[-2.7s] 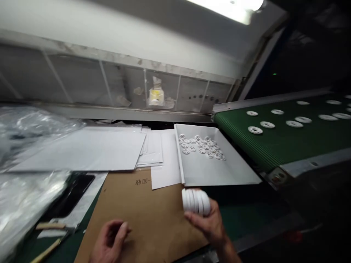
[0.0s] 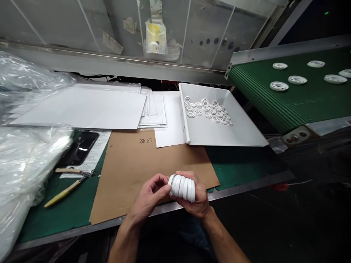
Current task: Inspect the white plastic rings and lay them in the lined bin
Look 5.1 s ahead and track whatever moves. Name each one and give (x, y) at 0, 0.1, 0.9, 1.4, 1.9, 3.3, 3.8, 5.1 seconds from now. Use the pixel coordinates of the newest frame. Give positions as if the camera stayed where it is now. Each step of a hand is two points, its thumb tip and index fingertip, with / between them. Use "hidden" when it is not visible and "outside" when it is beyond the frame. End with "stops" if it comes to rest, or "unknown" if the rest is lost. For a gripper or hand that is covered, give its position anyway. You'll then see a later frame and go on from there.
stack of white plastic rings: (182, 188) (182, 188) (181, 189) (176, 193) (178, 196) (175, 199) (168, 193) (193, 192)
left hand: (172, 185)/(167, 187) (171, 186)/(167, 187) (172, 196)/(167, 195) (182, 196)/(180, 189) (190, 206)/(182, 184) (184, 205)/(180, 186) (179, 201)/(172, 179) (171, 202)/(167, 183)
right hand: (174, 195)/(177, 178) (174, 196)/(177, 177) (168, 202)/(174, 179) (172, 202)/(177, 175) (175, 209)/(179, 178) (183, 186)/(172, 188) (177, 201)/(167, 194) (178, 200)/(185, 180)

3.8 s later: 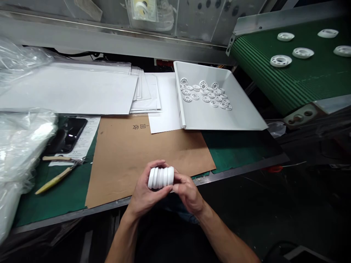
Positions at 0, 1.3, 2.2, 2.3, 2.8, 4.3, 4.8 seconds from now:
stack of white plastic rings: (161, 178) (188, 176) (181, 173) (179, 173) (175, 178) (181, 175) (182, 170)
white plastic ring: hidden (162, 175) (168, 183) (166, 184) (159, 181) (162, 180) (168, 188)
left hand: (173, 185)/(165, 164) (165, 186)/(161, 168) (174, 195)/(165, 174) (175, 196)/(163, 175) (168, 193)/(156, 174) (163, 187)/(159, 173) (170, 197)/(167, 180)
right hand: (170, 185)/(160, 179) (172, 184)/(179, 165) (173, 181)/(171, 172) (171, 181)/(169, 174) (167, 185)/(164, 178) (170, 185)/(170, 170) (169, 176)/(171, 167)

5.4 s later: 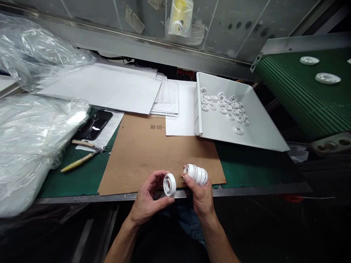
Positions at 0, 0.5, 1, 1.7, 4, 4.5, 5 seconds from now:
stack of white plastic rings: (196, 175) hidden hidden (181, 178) hidden hidden (151, 199)
white plastic ring: (169, 185) hidden hidden (168, 188) outside hidden hidden
left hand: (172, 198)/(167, 176) (152, 176)/(153, 164) unknown
right hand: (183, 174)/(185, 167) (157, 142)/(161, 137) (148, 148)/(151, 138) (175, 183)/(171, 175) unknown

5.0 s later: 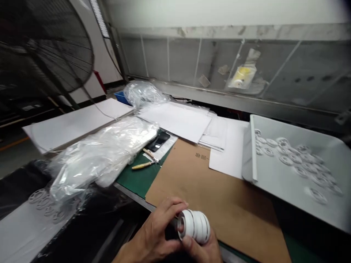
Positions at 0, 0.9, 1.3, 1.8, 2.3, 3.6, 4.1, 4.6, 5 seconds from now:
stack of white plastic rings: (194, 226) (213, 226) (214, 225) (209, 218) (205, 220) (206, 206) (215, 212) (209, 218) (245, 223)
white plastic ring: hidden (189, 215) (190, 218) (192, 220) (189, 216) (189, 222) (189, 221) (190, 218) (216, 222)
left hand: (187, 246)/(188, 207) (184, 222)/(188, 201) (184, 222)/(188, 204) (187, 224)/(194, 209) (195, 232)/(188, 204) (189, 227)/(188, 213) (192, 232)/(185, 213) (193, 232)/(187, 204) (202, 230)/(203, 205)
right hand: (186, 240)/(182, 227) (192, 227)/(201, 208) (193, 227)/(199, 208) (195, 219)/(195, 208) (195, 221)/(194, 214) (188, 202)/(196, 208) (199, 210)/(200, 202) (199, 216)/(194, 217) (232, 225)/(230, 208)

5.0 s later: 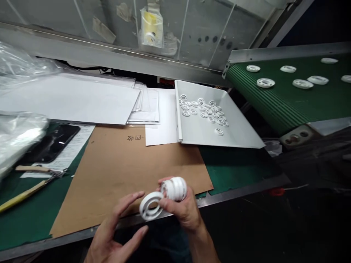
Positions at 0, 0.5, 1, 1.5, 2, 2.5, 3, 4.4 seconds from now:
stack of white plastic rings: (175, 189) (234, 171) (190, 190) (149, 219) (151, 217) (150, 218) (149, 217) (153, 214)
white plastic ring: (152, 206) (212, 166) (225, 173) stops
left hand: (140, 224)/(136, 200) (139, 215)/(136, 198) unknown
right hand: (162, 202)/(163, 183) (219, 164)/(222, 164) (188, 187)/(190, 178) (122, 251)/(136, 216) (131, 229)/(131, 225) (131, 229)/(133, 227) (130, 229)/(130, 229) (135, 224)/(133, 218)

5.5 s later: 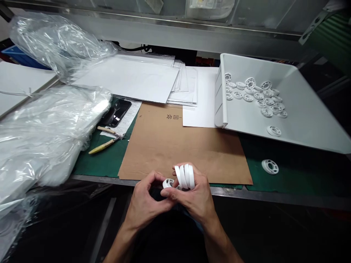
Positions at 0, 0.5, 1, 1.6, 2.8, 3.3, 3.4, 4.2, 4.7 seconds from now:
stack of white plastic rings: (185, 176) (189, 175) (185, 179) (178, 189) (182, 189) stops
white plastic ring: (168, 184) (153, 178) (152, 180) (155, 178) stops
left hand: (173, 196)/(167, 186) (154, 185)/(152, 179) (153, 185)/(152, 180) (157, 176)/(159, 182) (144, 171)/(153, 185) (143, 171)/(154, 183) (143, 171)/(154, 183) (147, 175)/(154, 184) (153, 181)/(157, 181)
right hand: (160, 190)/(173, 176) (170, 179)/(174, 176) (163, 186)/(170, 171) (163, 190)/(160, 183) (164, 191)/(164, 183) (165, 190)/(163, 181) (165, 190)/(163, 181) (166, 188)/(164, 180) (166, 189)/(165, 179)

